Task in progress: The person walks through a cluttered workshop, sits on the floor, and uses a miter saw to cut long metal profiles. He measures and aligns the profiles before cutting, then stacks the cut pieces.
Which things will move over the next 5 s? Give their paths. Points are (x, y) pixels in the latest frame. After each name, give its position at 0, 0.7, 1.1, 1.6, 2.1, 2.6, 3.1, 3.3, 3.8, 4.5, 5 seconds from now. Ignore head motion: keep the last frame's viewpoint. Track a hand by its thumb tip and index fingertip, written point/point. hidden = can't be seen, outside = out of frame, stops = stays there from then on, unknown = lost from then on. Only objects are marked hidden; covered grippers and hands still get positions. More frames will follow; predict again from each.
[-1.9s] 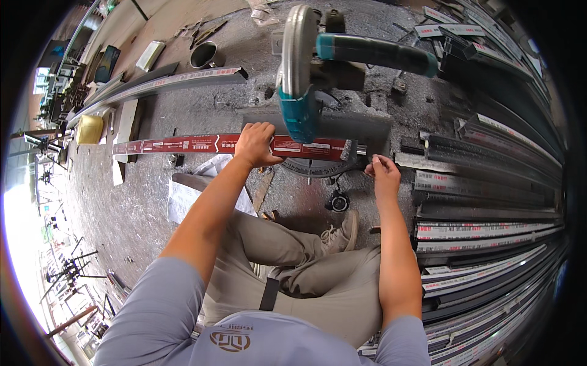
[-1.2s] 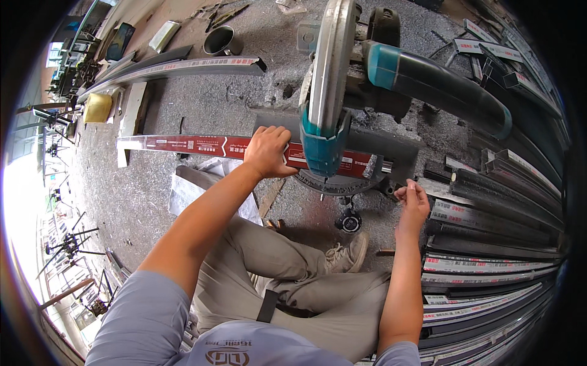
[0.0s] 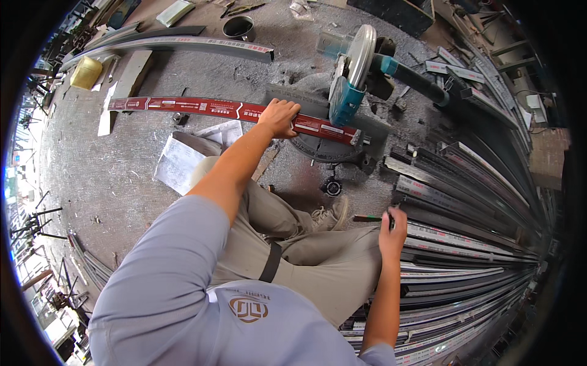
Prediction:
long metal profile with red film: (240, 111) (241, 108) (242, 110) (239, 112) (240, 106) (243, 106) (240, 107) (233, 94) stops
left hand: (295, 133)/(295, 113) (303, 132)/(296, 116) (301, 123)/(297, 114) (262, 143)/(277, 99) (236, 119)/(260, 93) (258, 119)/(250, 101) (256, 121)/(253, 93) (248, 147)/(248, 119) (221, 204)/(213, 177) (215, 212)/(208, 199) (252, 258)/(249, 231)
right hand: (386, 215)/(390, 210) (379, 241)/(385, 236) (379, 240)/(384, 236) (378, 239)/(384, 234) (379, 241)/(384, 235) (379, 241)/(385, 235) (377, 235)/(383, 230) (378, 226)/(383, 224) (368, 216)/(375, 215) (386, 252)/(407, 244) (387, 253)/(410, 245)

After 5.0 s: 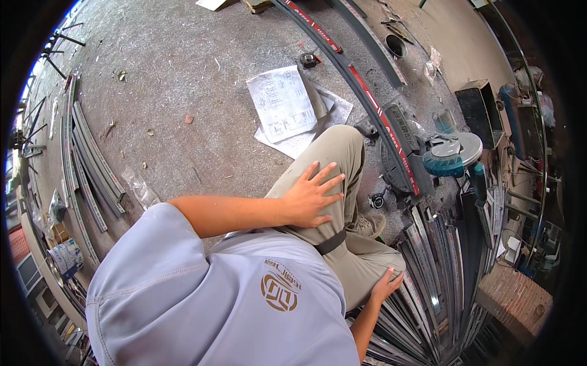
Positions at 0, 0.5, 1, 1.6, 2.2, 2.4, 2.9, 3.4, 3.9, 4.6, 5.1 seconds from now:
left hand: (331, 219)/(341, 196) (328, 209)/(336, 192) (328, 202)/(336, 187) (328, 188)/(338, 176) (330, 188)/(339, 171) (339, 202)/(350, 184) (350, 242)/(361, 235) (348, 245)/(356, 233) (349, 247)/(353, 237) (352, 244)/(352, 234) (352, 241)/(350, 230)
right hand: (392, 268)/(404, 272) (389, 268)/(400, 271) (389, 261)/(396, 260) (344, 291)/(345, 286) (301, 298)/(305, 297) (303, 304)/(312, 300) (319, 303)/(332, 298) (323, 311)/(327, 302) (314, 314)/(320, 306) (317, 312)/(316, 307) (282, 317)/(288, 312)

